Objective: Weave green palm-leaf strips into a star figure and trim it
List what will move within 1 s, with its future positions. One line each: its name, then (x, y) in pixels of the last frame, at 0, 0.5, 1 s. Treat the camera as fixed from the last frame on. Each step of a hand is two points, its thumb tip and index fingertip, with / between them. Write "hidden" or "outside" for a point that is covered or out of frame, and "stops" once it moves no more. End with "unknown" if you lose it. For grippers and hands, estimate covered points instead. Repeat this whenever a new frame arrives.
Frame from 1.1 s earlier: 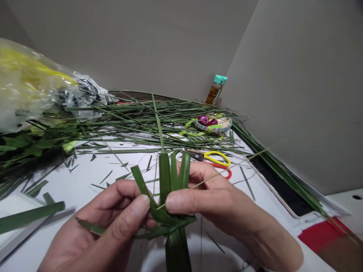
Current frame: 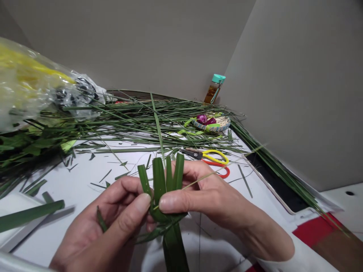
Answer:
left hand: (159, 193)/(150, 193) (155, 193)/(151, 187) (152, 193)/(146, 184)
right hand: (155, 220)/(151, 195) (157, 224)/(149, 189) (156, 225)/(149, 183)

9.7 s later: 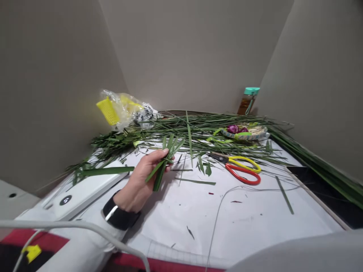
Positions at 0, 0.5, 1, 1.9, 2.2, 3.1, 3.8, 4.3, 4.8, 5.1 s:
woven green palm-leaf figure: (166, 159) (169, 162) (169, 157) (180, 163) (178, 163) (177, 165) (178, 164) (182, 161) (173, 157) (175, 157)
left hand: (165, 144)/(167, 143) (165, 145)/(167, 144) (166, 144)/(168, 145) (185, 154)/(182, 165) (187, 157)/(182, 162) (191, 158)/(185, 160) (189, 159)/(183, 165) (188, 154)/(184, 151) (180, 152)/(172, 154) (182, 151)/(176, 154)

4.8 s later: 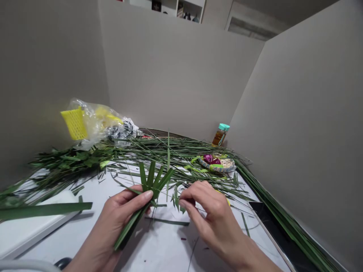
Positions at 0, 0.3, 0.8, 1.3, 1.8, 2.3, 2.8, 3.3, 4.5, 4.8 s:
woven green palm-leaf figure: (149, 198) (152, 198) (154, 203) (148, 192) (145, 185) (161, 207) (180, 188) (207, 146) (172, 205) (170, 206)
left hand: (158, 193)/(148, 192) (161, 192)/(153, 191) (164, 194)/(160, 194) (148, 179)/(149, 182) (143, 171)/(147, 170) (164, 184)/(165, 189) (164, 156)/(170, 164) (155, 195)/(163, 190) (183, 206)/(179, 201) (182, 208)/(177, 203)
right hand: (182, 199)/(181, 208) (182, 198)/(180, 208) (179, 202)/(177, 213) (181, 196)/(179, 202) (253, 219)/(239, 212) (197, 168)/(194, 163) (183, 155)/(192, 163) (220, 128)/(215, 129) (184, 203)/(188, 207) (191, 199)/(196, 204)

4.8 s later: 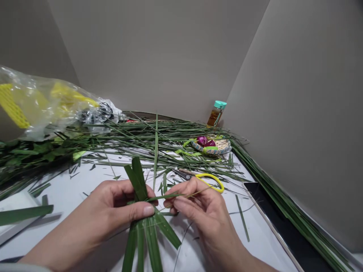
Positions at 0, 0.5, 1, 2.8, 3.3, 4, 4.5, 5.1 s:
woven green palm-leaf figure: (144, 208) (145, 205) (141, 209) (143, 207) (146, 223) (151, 226) (150, 228) (152, 224)
left hand: (160, 208)/(157, 200) (147, 184)/(151, 176) unknown
right hand: (172, 198)/(179, 204) (182, 196)/(189, 201) (176, 199)/(182, 191) (202, 163)/(193, 153) (182, 190)/(168, 187) (177, 201)/(160, 206) (178, 200)/(160, 204) (175, 198)/(163, 210)

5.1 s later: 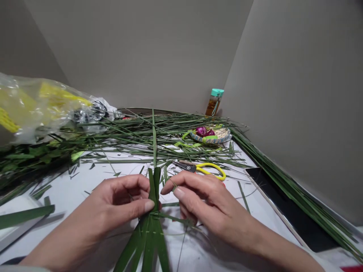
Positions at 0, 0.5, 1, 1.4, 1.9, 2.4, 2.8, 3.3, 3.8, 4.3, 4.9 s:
woven green palm-leaf figure: (152, 215) (154, 214) (155, 210) (154, 211) (158, 216) (159, 219) (161, 220) (158, 219) (156, 218) (164, 220) (161, 218)
left hand: (157, 199)/(150, 201) (162, 200)/(153, 203) (169, 198)/(164, 192) (166, 200)/(161, 195) (173, 198)/(169, 191) (170, 205)/(167, 199) (176, 204)/(168, 203) (167, 211)/(163, 187) (166, 205)/(163, 185) (170, 216)/(165, 191) (163, 199)/(162, 183)
right hand: (174, 187)/(162, 200) (167, 194)/(183, 205) (167, 188)/(171, 195) (171, 187)/(173, 192) (168, 188)/(169, 187) (168, 186)/(167, 179) (163, 192)/(170, 196) (168, 191)/(176, 197) (170, 195)/(179, 204) (168, 195)/(179, 206) (171, 195)/(187, 213)

